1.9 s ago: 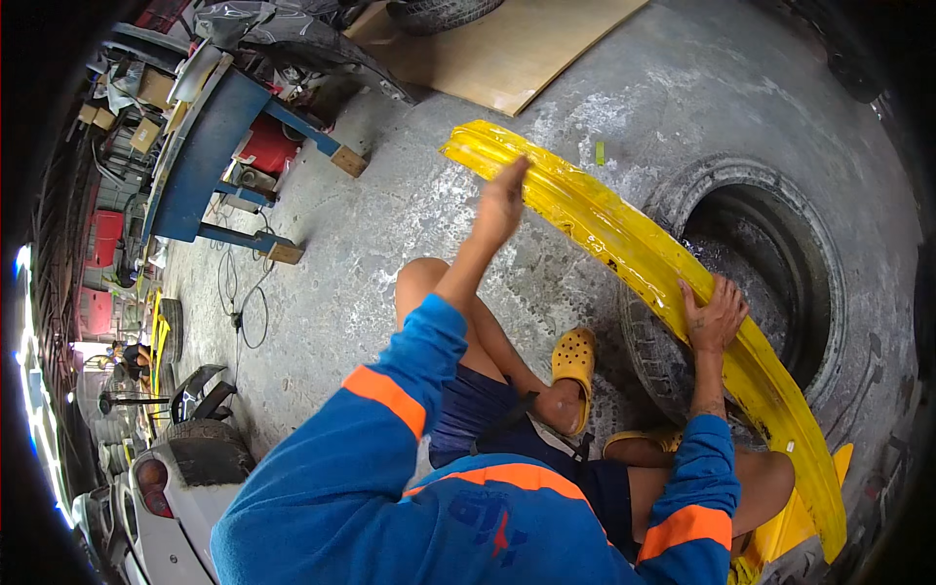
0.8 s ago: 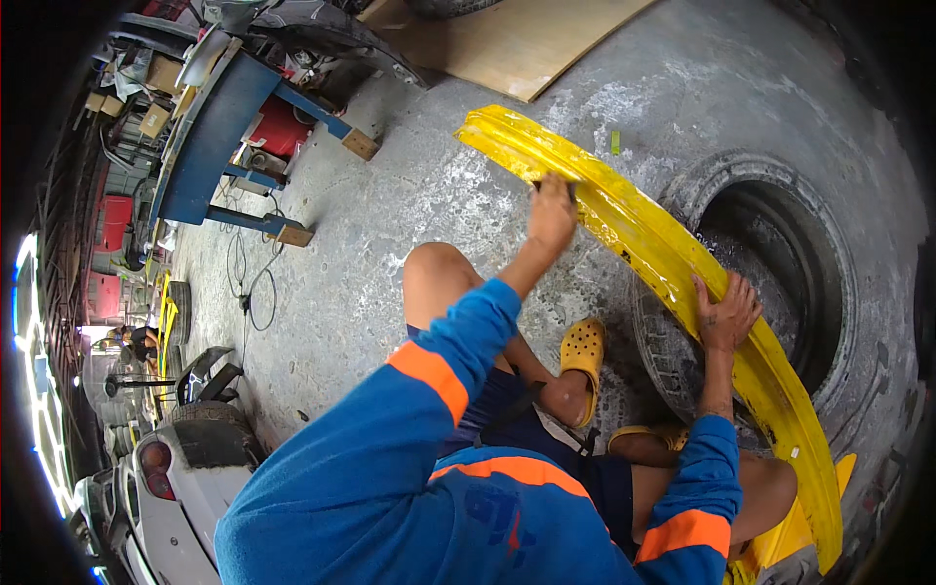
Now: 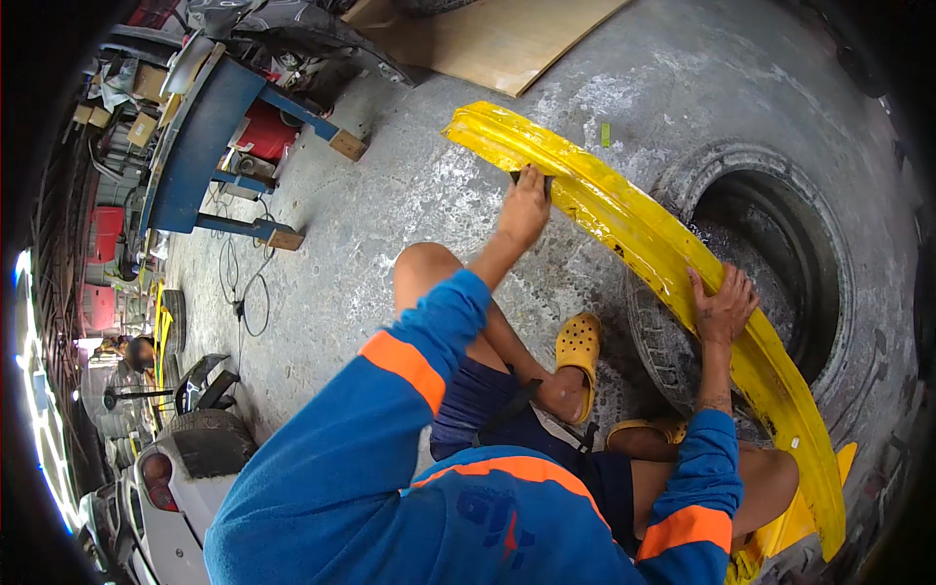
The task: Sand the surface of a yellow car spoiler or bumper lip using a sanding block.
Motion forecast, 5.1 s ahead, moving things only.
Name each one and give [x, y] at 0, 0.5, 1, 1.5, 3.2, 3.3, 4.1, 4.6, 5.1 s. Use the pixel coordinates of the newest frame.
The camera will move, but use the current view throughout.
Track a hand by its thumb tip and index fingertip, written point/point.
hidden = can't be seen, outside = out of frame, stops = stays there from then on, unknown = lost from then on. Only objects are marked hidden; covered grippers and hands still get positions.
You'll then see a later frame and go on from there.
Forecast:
yellow car spoiler: [679, 266] [678, 265] [678, 264] [740, 339] [734, 327] [734, 328] [732, 327] [738, 328] [740, 313]
black sanding block: [529, 181] [531, 180] [547, 196] [507, 168] [541, 186] [533, 181] [506, 177] [505, 173] [490, 185]
left hand: [556, 201]/[555, 183] [559, 204]/[556, 182] [557, 200]/[560, 186] [523, 174]/[521, 158] [542, 190]/[544, 173] [541, 189]/[543, 170] [519, 181]/[520, 162] [517, 175]/[515, 160] [499, 190]/[497, 175]
right hand: [696, 270]/[728, 265] [695, 272]/[727, 266] [696, 269]/[729, 263] [673, 261]/[708, 255] [677, 262]/[710, 258] [678, 264]/[710, 259] [679, 261]/[707, 258] [662, 253]/[692, 243] [662, 252]/[692, 242]

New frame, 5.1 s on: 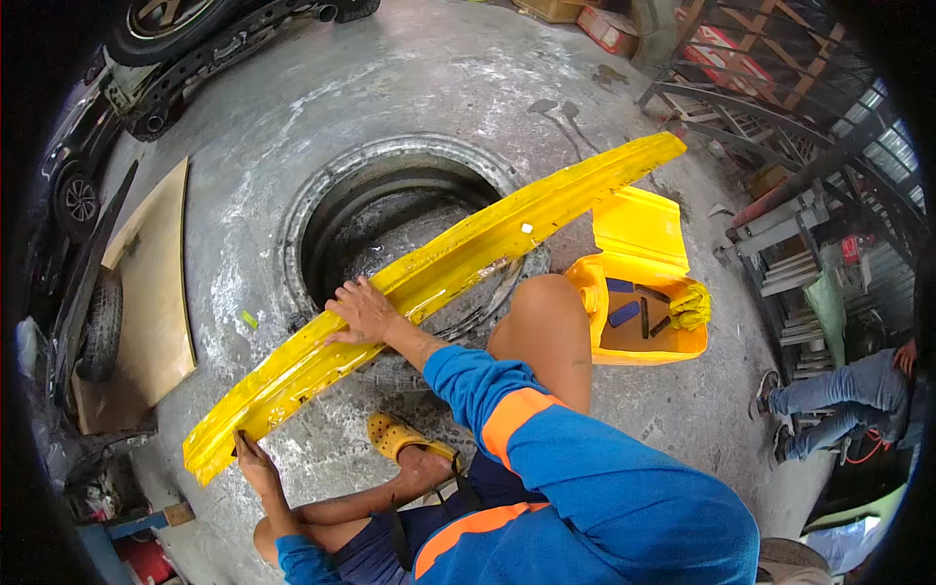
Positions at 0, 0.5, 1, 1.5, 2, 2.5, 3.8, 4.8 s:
yellow car spoiler: [409, 284] [340, 335] [338, 337] [338, 324] [317, 346] [325, 350] [328, 349] [365, 327]
black sanding block: [241, 442] [242, 443] [236, 432] [207, 448] [240, 443] [259, 445] [219, 464] hidden
left hand: [246, 437]/[237, 431] [257, 425]/[249, 420] [232, 425]/[226, 421] [215, 446]/[211, 441] [257, 435]/[244, 427] [262, 448]/[250, 440] [235, 447]/[224, 446] [241, 460]/[227, 452]
right hand: [327, 343]/[333, 309] [339, 327]/[344, 295] [336, 329]/[343, 300] [334, 325]/[341, 293] [316, 344]/[316, 312] [317, 345]/[317, 312] [325, 340]/[324, 308] [317, 354]/[323, 327]

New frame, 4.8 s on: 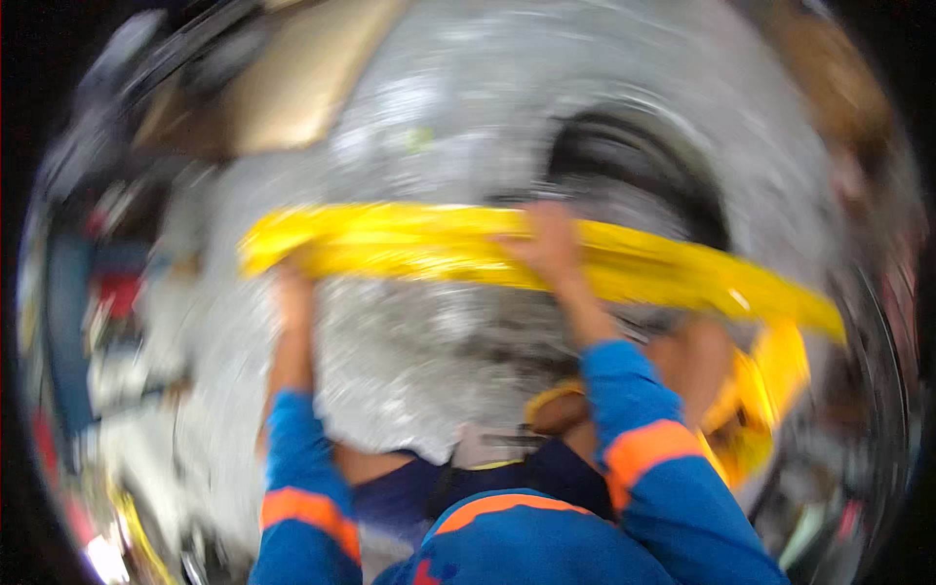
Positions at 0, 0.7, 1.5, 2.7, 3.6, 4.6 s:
yellow car spoiler: [563, 254] [517, 227] [515, 227] [515, 227] [511, 230] [576, 251]
black sanding block: hidden [312, 259] [308, 260] [296, 262] [295, 273] [254, 272]
left hand: [302, 268]/[292, 250] [323, 263]/[301, 247] [309, 253]/[293, 246] [306, 257]/[286, 247] [311, 272]/[298, 262] [264, 271]/[256, 261]
right hand: [494, 239]/[518, 218] [511, 229]/[532, 203] [511, 227]/[532, 200] [509, 227]/[531, 200] [503, 230]/[522, 201] [555, 223]/[564, 183]

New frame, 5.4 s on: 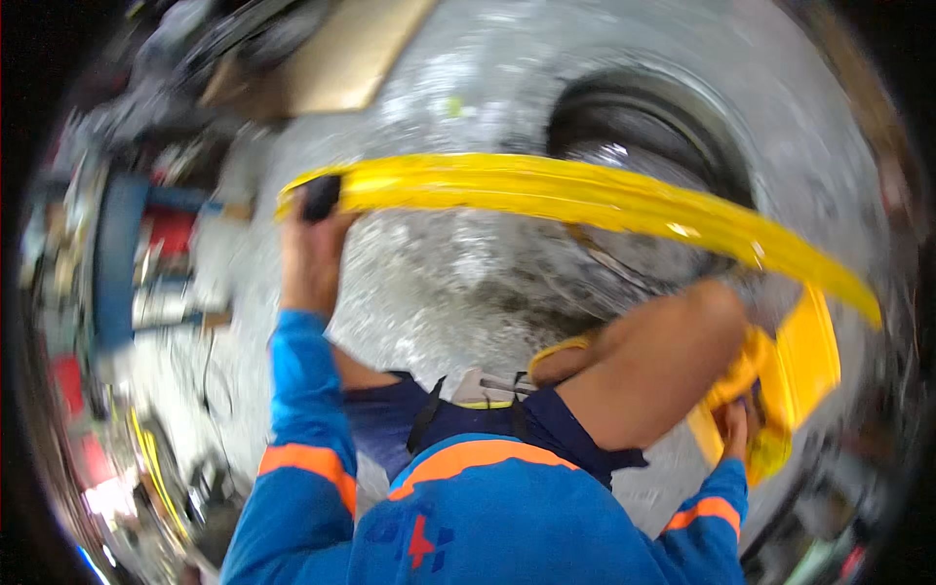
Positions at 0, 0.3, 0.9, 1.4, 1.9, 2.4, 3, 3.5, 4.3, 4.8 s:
yellow car spoiler: [585, 193] [560, 192] [560, 192] [560, 192] [560, 192] [557, 189] [553, 191] [552, 192] [541, 190] [539, 192]
black sanding block: [319, 196] [404, 252] [519, 225] [476, 254] [625, 183] [377, 139] [346, 210] [419, 208] [309, 205] [316, 211]
left hand: [295, 196]/[310, 179] [395, 255]/[407, 234] [523, 223]/[527, 202] [482, 248]/[485, 237] [625, 175]/[627, 164] [390, 141]/[399, 148] [372, 204]/[377, 195] [414, 211]/[421, 191] [327, 206]/[325, 198] [324, 210]/[322, 201]
right hand: [724, 388]/[714, 393] [730, 381]/[718, 379] [752, 365]/[743, 356] [721, 337]/[713, 335] [821, 326]/[812, 309] [535, 167]/[557, 151] [539, 180]/[574, 176] stops

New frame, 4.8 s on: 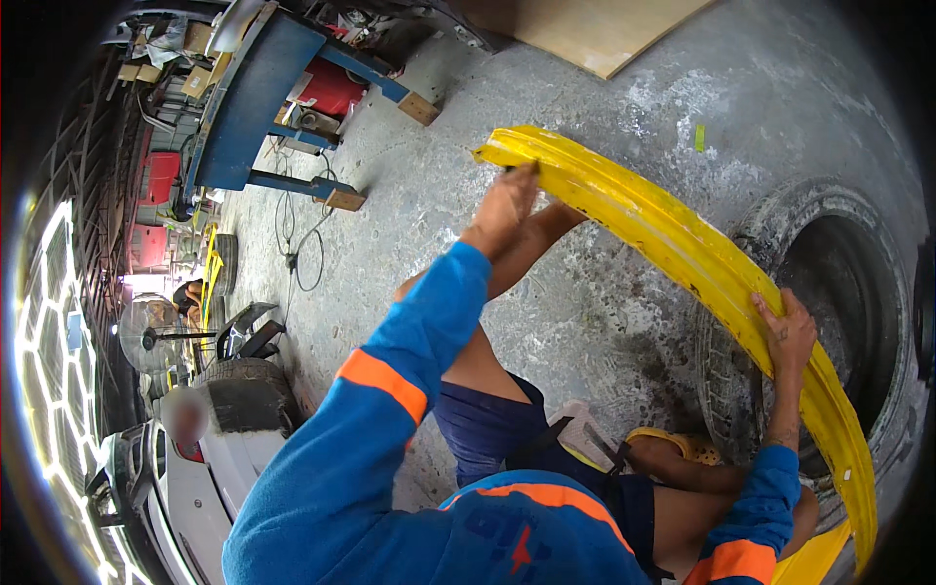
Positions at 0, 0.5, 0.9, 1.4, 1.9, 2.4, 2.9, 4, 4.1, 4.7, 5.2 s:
yellow car spoiler: [746, 301] [745, 300] [768, 333] [793, 352] [794, 352] [794, 351] [793, 350] [795, 351] [794, 351] [793, 365] [790, 381]
black sanding block: [524, 171] [532, 178] [518, 168] [504, 157] [505, 157] [503, 156] [501, 154] [500, 156] [500, 156] [528, 141] [559, 141]
left hand: [534, 176]/[534, 163] [538, 186]/[539, 179] [506, 179]/[511, 168] [512, 164]/[509, 149] [512, 164]/[509, 149] [511, 162]/[507, 152] [510, 161]/[506, 151] [509, 164]/[505, 157] [509, 163]/[505, 157] [536, 145]/[534, 138] [567, 150]/[564, 144]
right hand: [760, 296]/[783, 312] [758, 297]/[781, 309] [745, 294]/[767, 289] [733, 290]/[761, 290] [733, 290]/[762, 290] [733, 289]/[762, 291] [733, 288]/[761, 291] [733, 288]/[762, 289] [732, 287]/[762, 289] [736, 289]/[767, 294] [766, 330]/[790, 335]

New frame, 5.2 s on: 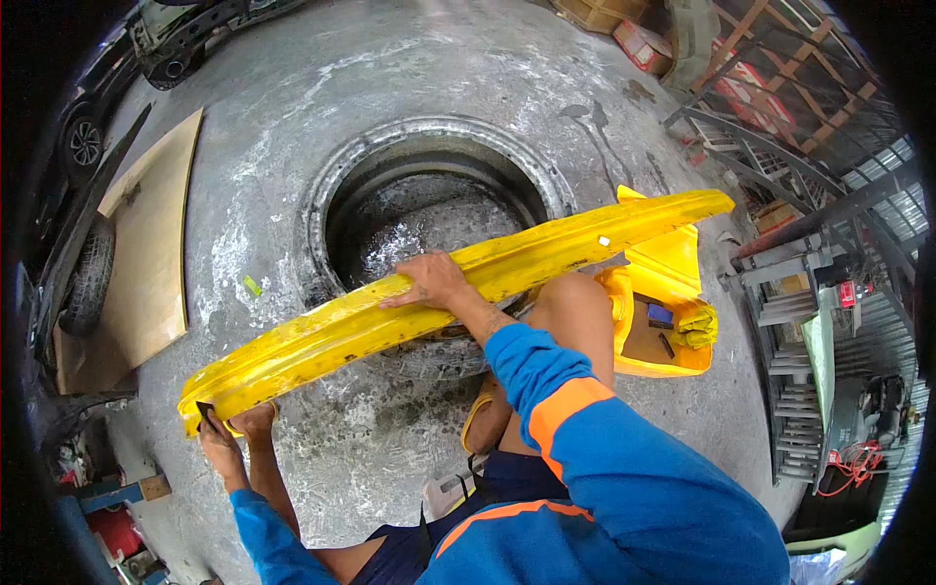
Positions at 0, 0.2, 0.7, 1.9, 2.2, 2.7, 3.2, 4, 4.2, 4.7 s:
yellow car spoiler: [453, 281] [468, 286] [439, 284] [426, 292] stops
black sanding block: [205, 412] [232, 408] [251, 381] [257, 386] [253, 387] [246, 392] [274, 380] [275, 387] [248, 395] [231, 392]
left hand: [212, 411]/[210, 409] [249, 403]/[233, 394] [259, 377]/[253, 371] [280, 380]/[268, 370] [278, 383]/[265, 373] [272, 383]/[264, 375] [272, 385]/[263, 375] [268, 391]/[258, 385] [262, 392]/[248, 385] [255, 384]/[248, 379]
right hand: [385, 308]/[407, 278] [428, 298]/[444, 267] [359, 320]/[346, 275] [344, 319]/[346, 284] stops

